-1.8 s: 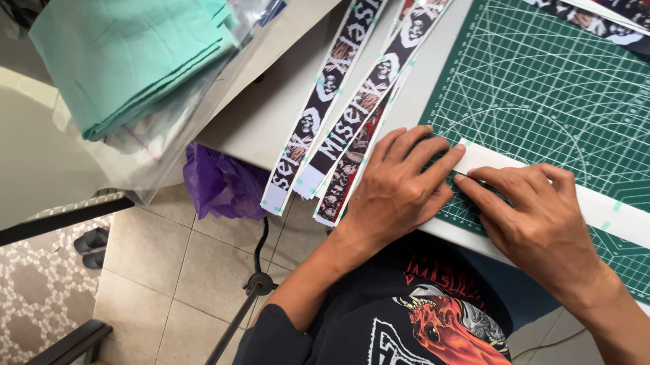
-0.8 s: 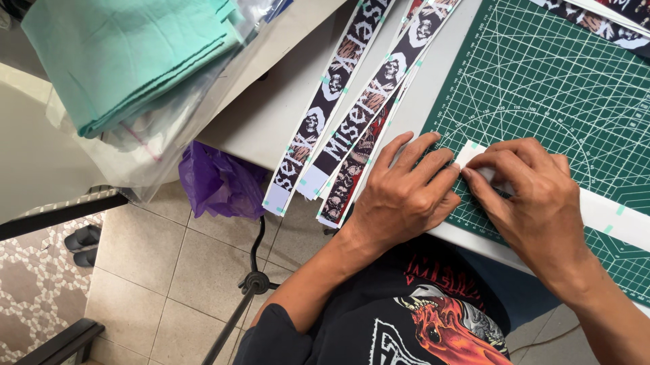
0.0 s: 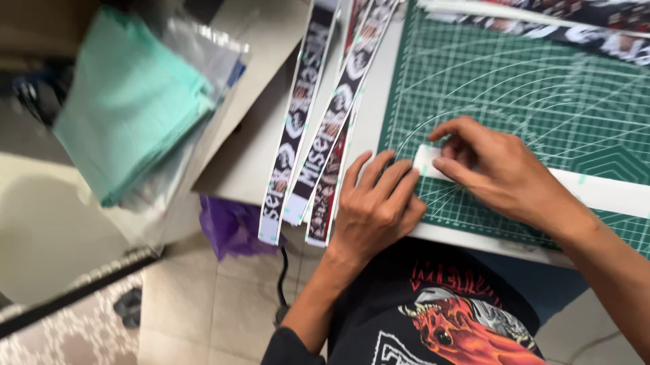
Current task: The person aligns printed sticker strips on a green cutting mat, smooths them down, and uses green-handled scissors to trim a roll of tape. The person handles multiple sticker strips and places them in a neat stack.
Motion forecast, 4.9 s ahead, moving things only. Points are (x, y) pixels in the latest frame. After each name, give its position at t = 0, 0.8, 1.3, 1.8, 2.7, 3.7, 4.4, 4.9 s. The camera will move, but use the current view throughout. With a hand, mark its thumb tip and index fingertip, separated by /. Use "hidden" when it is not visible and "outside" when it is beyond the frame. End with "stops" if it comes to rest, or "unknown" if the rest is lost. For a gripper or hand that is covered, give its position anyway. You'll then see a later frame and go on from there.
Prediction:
white-backed Slipknot strip with green tape tabs: (599, 192) (536, 180) (534, 174) (568, 176) (597, 210) (429, 116) (342, 124) (342, 124)
left hand: (414, 191)/(414, 167) (386, 196)/(381, 153) (385, 184)/(381, 149) (491, 190)/(490, 141) (491, 166)/(492, 151) (367, 209)/(363, 182) (269, 182)/(259, 176) (283, 170)/(282, 164)
right hand: (436, 165)/(436, 141) outside (642, 218)/outside (584, 171)/(606, 149) (450, 213)/(447, 182) outside (425, 2)/outside (436, 29)/(433, 10)

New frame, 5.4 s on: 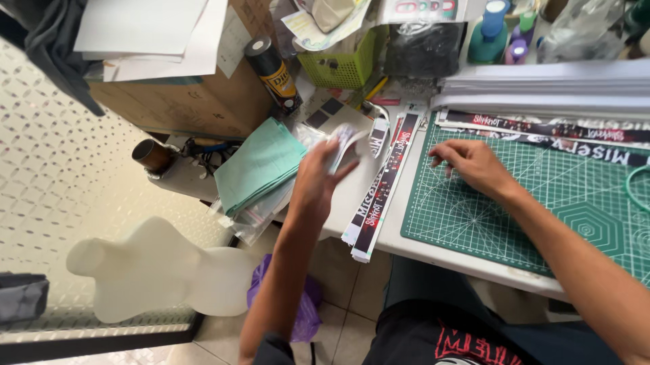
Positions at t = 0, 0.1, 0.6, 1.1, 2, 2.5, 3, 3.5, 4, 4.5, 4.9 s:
Misery strip with green tape tabs: (357, 132) (359, 107) (382, 144) (386, 176) (391, 170) stops
black Slipknot ribbon: (548, 128) (548, 128) (548, 128) (548, 128) (544, 129) (535, 171) (560, 249) (526, 249) stops
pale Misery paper strip: hidden hidden hidden hidden hidden (546, 127) (546, 127) (539, 128) (568, 118) (570, 114) (563, 116)
left hand: (332, 142)/(346, 136) (343, 116)/(357, 114) (367, 176)/(373, 179) (374, 219)/(372, 225) (481, 197)/(473, 193) (518, 220)/(521, 184) (515, 258)/(491, 244) (507, 174)/(500, 154) (531, 118)/(529, 102) (524, 97)/(530, 80) (522, 102)/(516, 96)
right hand: (424, 138)/(416, 146) (422, 118)/(392, 154) (394, 78)/(375, 88) (397, 131)/(399, 138) (553, 127)/(560, 107) (559, 175)/(553, 166) (618, 260)/(613, 260) (629, 131)/(633, 112) (621, 110)/(620, 101) (624, 102)/(629, 82) (625, 109)/(626, 96)

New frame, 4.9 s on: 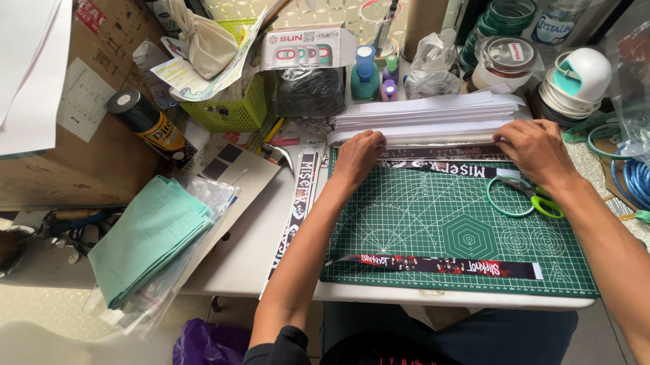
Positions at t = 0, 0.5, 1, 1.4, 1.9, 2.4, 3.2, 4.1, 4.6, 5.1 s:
pale Slipknot paper strip: (432, 153) (432, 153) (431, 154) (430, 149) (422, 206) (440, 229) (435, 235) stops
left hand: (402, 132)/(397, 128) (397, 124)/(394, 121) (395, 125)/(394, 121) (393, 125)/(394, 122) (393, 140)/(393, 134) (413, 183)/(407, 173) (379, 275)/(355, 240) (372, 283)/(355, 245) (358, 278)/(351, 255) (349, 273)/(341, 254)
right hand: (474, 132)/(473, 121) (464, 145)/(464, 129) (461, 152)/(462, 134) (462, 139)/(469, 132) (485, 214)/(468, 206) (509, 252)/(493, 234) (524, 276)/(522, 261) (531, 291)/(529, 269) (547, 285)/(544, 261) (549, 290)/(546, 269)

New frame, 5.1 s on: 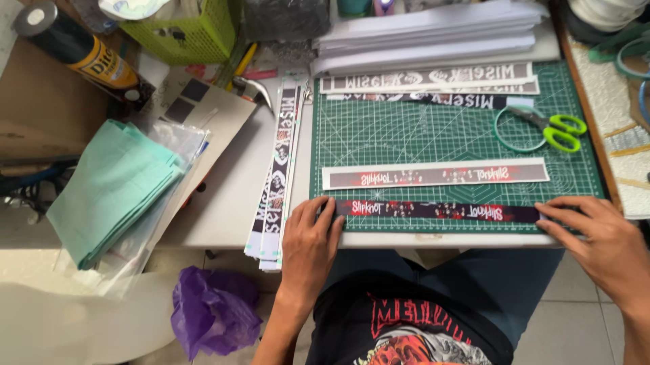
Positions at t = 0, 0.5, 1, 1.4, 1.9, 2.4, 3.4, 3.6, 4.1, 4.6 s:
black Slipknot ribbon: (426, 211) (431, 211) (429, 210) (425, 215) (435, 205) (434, 177) stops
left hand: (340, 220)/(331, 201) (327, 214)/(319, 194) (322, 213)/(318, 198) (319, 214)/(318, 206) (320, 209)/(315, 194) (313, 185)/(311, 179) (309, 198)/(308, 191) stops
right hand: (543, 226)/(542, 205) (533, 211)/(535, 194) (529, 205)/(532, 195) (546, 226)/(550, 212) (563, 216)/(563, 208) (558, 177)/(562, 174) (562, 195)/(571, 183) (558, 194)/(568, 181) (557, 193)/(566, 183) (564, 193)/(579, 183)

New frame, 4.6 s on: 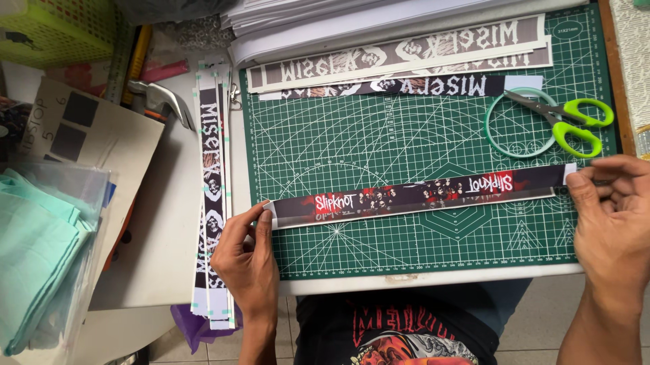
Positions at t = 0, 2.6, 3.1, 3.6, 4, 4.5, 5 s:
black Slipknot ribbon: (410, 194) (414, 187) (412, 182) (438, 212) (451, 327) (400, 255) (408, 208)
left hand: (268, 213)/(265, 201) (275, 204)/(272, 194) (272, 204)/(269, 193) (309, 325)/(302, 313) (467, 350)/(474, 332) (277, 236)/(279, 226) (286, 217)/(283, 203)

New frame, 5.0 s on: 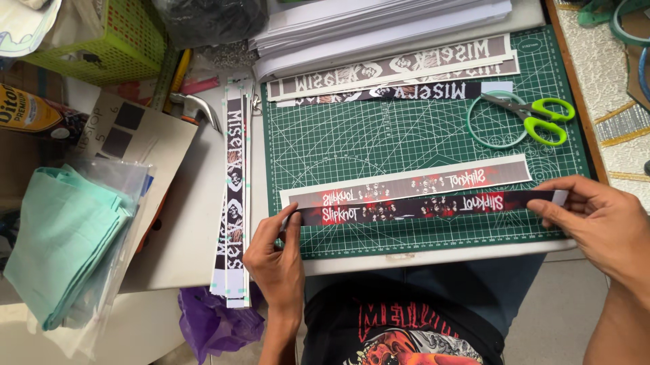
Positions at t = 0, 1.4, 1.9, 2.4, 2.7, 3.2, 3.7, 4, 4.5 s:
black Slipknot ribbon: (408, 209) (413, 219) (419, 215) (422, 215) (409, 217) (407, 206) (405, 194) stops
left hand: (296, 214)/(294, 200) (308, 233)/(300, 223) (301, 231)/(298, 220) (289, 232)/(288, 225) (283, 233)/(281, 225) (280, 218)/(279, 210) (281, 210)/(280, 199) stops

